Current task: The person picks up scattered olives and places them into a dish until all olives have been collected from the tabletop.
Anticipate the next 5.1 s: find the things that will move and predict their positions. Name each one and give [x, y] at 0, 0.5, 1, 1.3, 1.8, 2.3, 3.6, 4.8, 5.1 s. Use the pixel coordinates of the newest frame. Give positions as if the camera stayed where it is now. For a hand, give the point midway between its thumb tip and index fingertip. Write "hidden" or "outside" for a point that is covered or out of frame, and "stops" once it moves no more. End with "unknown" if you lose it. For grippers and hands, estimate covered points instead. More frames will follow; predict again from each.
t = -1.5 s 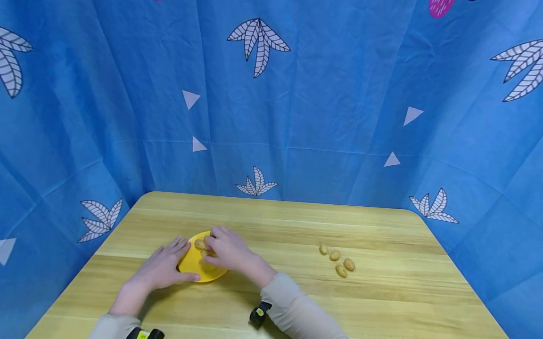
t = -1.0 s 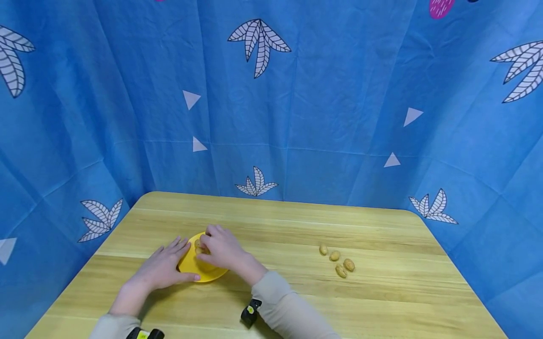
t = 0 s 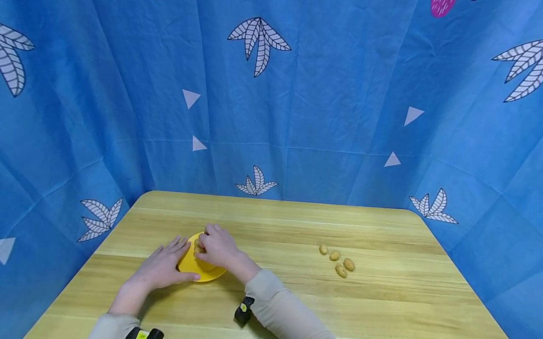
right hand: [203, 252] [203, 252] [203, 251] [205, 251] [213, 248] [223, 247] [282, 252] [331, 263] [339, 265]

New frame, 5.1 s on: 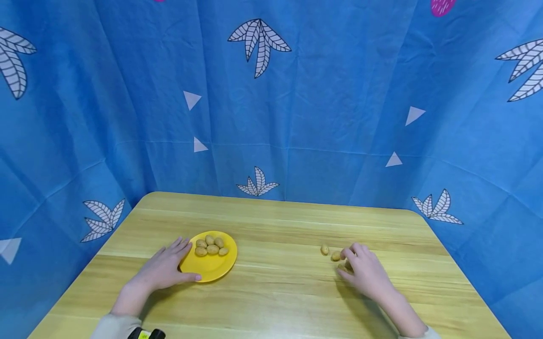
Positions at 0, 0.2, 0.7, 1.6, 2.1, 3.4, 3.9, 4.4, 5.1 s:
yellow-green olive: [342, 270] [342, 270] [341, 271] [342, 272] [341, 274] [341, 272] [336, 269] [322, 264] [306, 260]
right hand: [340, 264] [343, 267] [345, 272] [347, 272] [348, 274] [344, 275] [338, 271] [326, 265] [310, 262]

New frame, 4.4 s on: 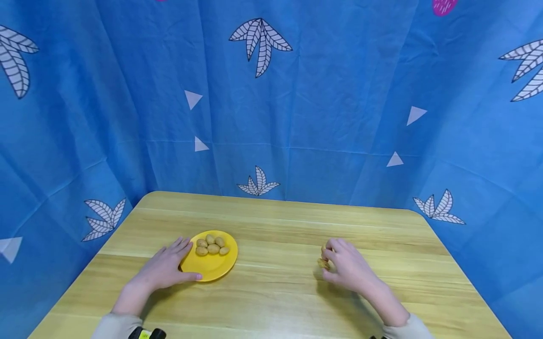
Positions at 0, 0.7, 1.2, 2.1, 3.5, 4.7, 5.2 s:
yellow-green olive: [323, 264] [306, 259] [293, 258] [268, 256] [235, 251] [218, 257] [218, 257]
right hand: [326, 265] [310, 262] [296, 261] [273, 259] [238, 253] [223, 258] [222, 258]

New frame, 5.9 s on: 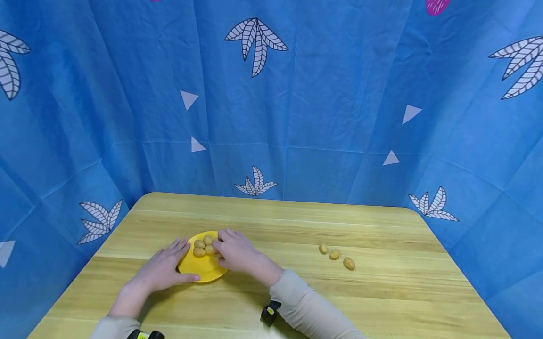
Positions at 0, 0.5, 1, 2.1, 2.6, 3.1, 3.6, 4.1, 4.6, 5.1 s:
yellow-green olive: [323, 249] [323, 249] [323, 249] [323, 249] [323, 249] [323, 249] [323, 247] [323, 247] [320, 247] [312, 245]
right hand: [221, 255] [227, 253] [242, 250] [292, 245] [310, 245] [321, 246] [324, 247] [324, 248] [321, 247] [313, 245]

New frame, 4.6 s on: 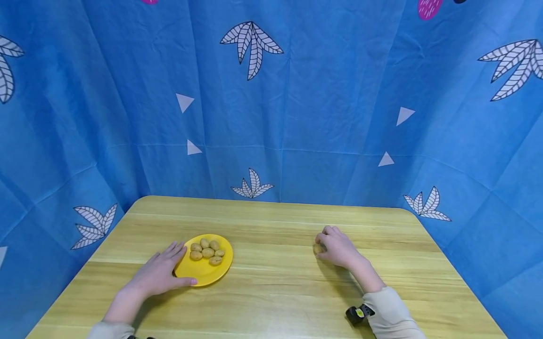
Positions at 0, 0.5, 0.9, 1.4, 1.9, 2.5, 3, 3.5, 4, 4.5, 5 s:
yellow-green olive: [317, 248] [308, 246] [297, 244] [279, 245] [254, 249] [230, 257] [212, 262] [201, 265] [193, 265] [191, 263] [189, 261]
right hand: [318, 248] [309, 246] [298, 246] [280, 245] [256, 250] [231, 258] [215, 261] [202, 264] [195, 265] [194, 264] [191, 261]

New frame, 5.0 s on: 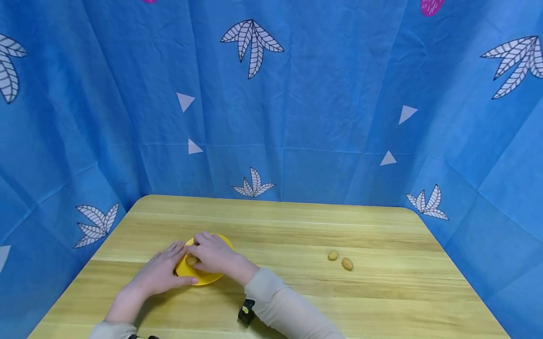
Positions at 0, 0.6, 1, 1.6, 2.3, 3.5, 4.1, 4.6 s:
right hand: [192, 260] [193, 259] [203, 255] [223, 249] [269, 244] [323, 249] [334, 252] [334, 253]

